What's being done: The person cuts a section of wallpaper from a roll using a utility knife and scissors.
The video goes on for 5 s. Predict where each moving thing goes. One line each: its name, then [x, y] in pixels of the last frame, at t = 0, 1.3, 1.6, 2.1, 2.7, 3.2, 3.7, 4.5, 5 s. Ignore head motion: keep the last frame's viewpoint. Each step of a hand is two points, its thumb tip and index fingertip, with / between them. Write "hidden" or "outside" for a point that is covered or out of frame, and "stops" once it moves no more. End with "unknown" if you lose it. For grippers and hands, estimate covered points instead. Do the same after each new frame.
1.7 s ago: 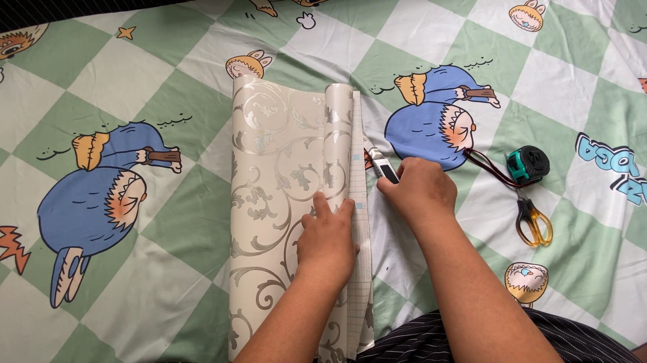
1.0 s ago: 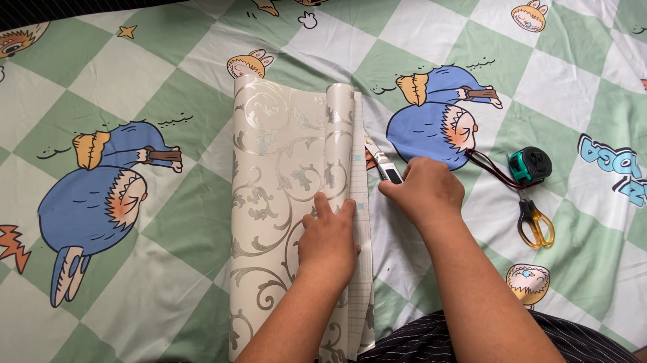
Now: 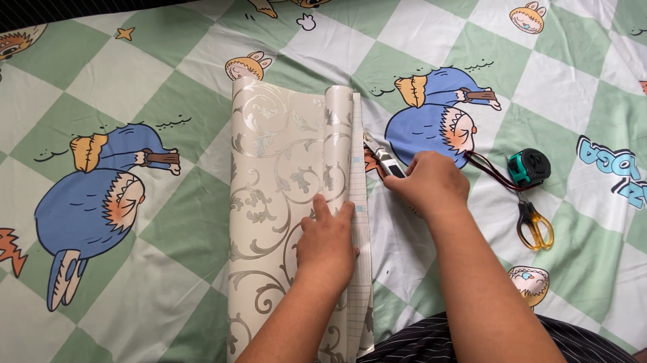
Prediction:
utility knife: [390, 165] [380, 154] [384, 154] [386, 157] [389, 156] [387, 154] [382, 148] [380, 146] [392, 147]
right hand: [389, 183]/[409, 180] [378, 170]/[396, 167] [385, 177]/[404, 177] [384, 176]/[407, 179] [386, 174]/[409, 175] [384, 170]/[405, 169] [379, 162]/[397, 159] [378, 161]/[396, 158] [393, 166]/[410, 162]

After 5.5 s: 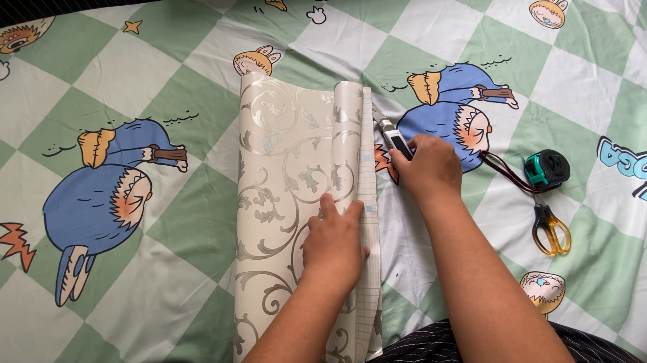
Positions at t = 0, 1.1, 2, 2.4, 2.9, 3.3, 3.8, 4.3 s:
left hand: [364, 254]/[358, 206] [364, 239]/[354, 176] stops
right hand: [393, 151]/[412, 149] [401, 176]/[421, 171] [402, 174]/[422, 169] [395, 172]/[419, 166] stops

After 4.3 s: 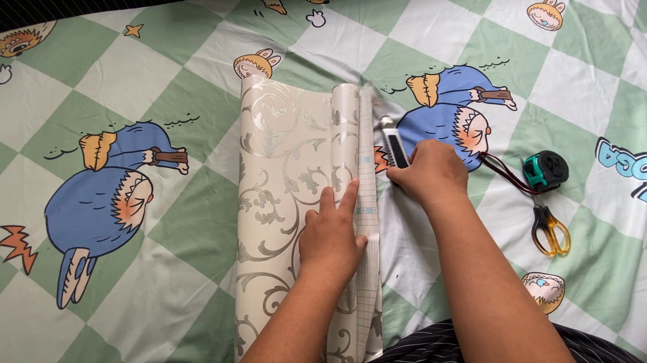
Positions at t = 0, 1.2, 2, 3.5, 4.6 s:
utility knife: [394, 143] [463, 149] stops
patterned wallpaper roll: [343, 197] [323, 191] [447, 140] [468, 138] [615, 294]
patterned wallpaper sheet: [285, 217] [285, 217] [285, 217] [293, 207] [283, 172]
left hand: [363, 244]/[353, 181] [323, 177]/[345, 174] [395, 203]/[383, 174] [278, 191]/[221, 160] [249, 191]/[236, 186]
right hand: [391, 176]/[414, 173] [346, 150]/[325, 169] [446, 110]/[445, 107] [444, 160]/[486, 114] [359, 232]/[367, 215]

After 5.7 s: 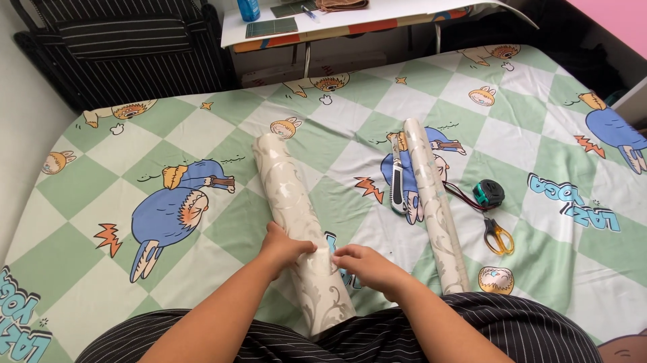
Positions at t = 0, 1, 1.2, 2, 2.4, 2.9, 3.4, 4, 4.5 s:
patterned wallpaper sheet: [301, 232] [344, 239] [355, 239] [348, 233] [330, 259] [328, 263] [328, 256] [316, 253] [313, 259]
left hand: [315, 245]/[278, 228] [330, 237]/[354, 248] [347, 255]/[335, 225] [310, 268]/[318, 237] [295, 273]/[307, 251] [242, 233]/[239, 232] [232, 223]/[231, 228] [223, 217]/[213, 219] [321, 218]/[315, 201]
right hand: [335, 260]/[336, 264] [378, 210]/[369, 198] [376, 210]/[381, 210] [404, 205]/[410, 204] [405, 254]/[402, 233] [419, 214]/[420, 216] [418, 207]/[422, 217] [413, 207]/[412, 208] [390, 215]/[389, 212]

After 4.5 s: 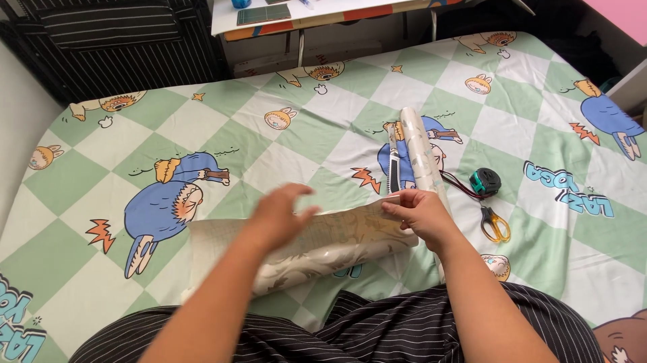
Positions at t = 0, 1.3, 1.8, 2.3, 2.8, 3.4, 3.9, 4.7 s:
patterned wallpaper sheet: [308, 252] [309, 269] [309, 272] [305, 270] [320, 238] [297, 219] [289, 215] [299, 213]
yellow-handled scissors: [491, 222] [482, 228] [506, 246] [410, 197] [410, 171] [397, 194] [356, 230] [371, 201]
left hand: [316, 211]/[309, 194] [372, 235]/[376, 212] [367, 230]/[369, 230] [365, 228]/[367, 236] [255, 260]/[241, 281] [307, 213]/[308, 225] [292, 207]/[255, 193] [322, 259]/[336, 230]
right hand: [386, 206]/[384, 204] [476, 233]/[502, 235] [506, 246]/[526, 255] [395, 219]/[404, 207] [391, 192]/[400, 187] [386, 207]/[393, 205] [356, 247]/[367, 248] [362, 214]/[382, 226]

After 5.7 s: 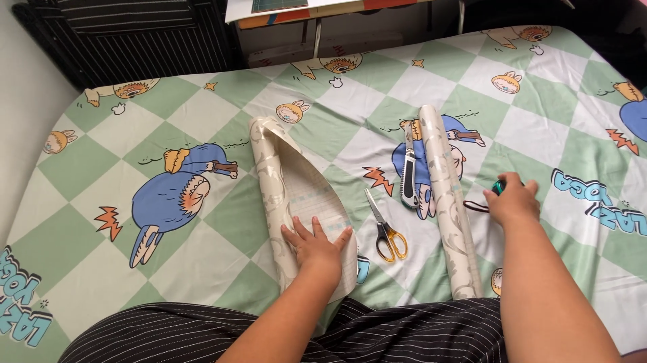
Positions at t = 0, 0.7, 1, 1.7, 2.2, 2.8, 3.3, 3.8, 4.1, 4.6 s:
patterned wallpaper sheet: [301, 210] [304, 209] [298, 210] [297, 212] [291, 220] [301, 211] [309, 204] [313, 203] [308, 201] [307, 175]
yellow-handled scissors: [385, 231] [385, 231] [385, 231] [385, 231] [385, 231] [385, 231] [369, 222] [375, 219] [377, 228] [378, 247]
green and black tape measure: [502, 188] [334, 198] [302, 173] [295, 159] [277, 180] [297, 168] stops
left hand: [322, 285]/[349, 226] [334, 283]/[352, 228] [334, 279]/[347, 229] [352, 256]/[335, 222] [362, 265]/[337, 227] [382, 272]/[354, 214] [355, 267]/[354, 231] [360, 262]/[359, 255] [356, 259]/[348, 236] [353, 230]/[333, 199]
right hand: [485, 196]/[504, 177] [327, 197]/[339, 194] [334, 201]/[331, 196] [309, 187]/[308, 151] [293, 201]/[290, 182] [326, 194]/[329, 172] [376, 237]/[389, 230] [379, 236]/[391, 230] [368, 245]/[385, 246] [369, 266]/[383, 263]

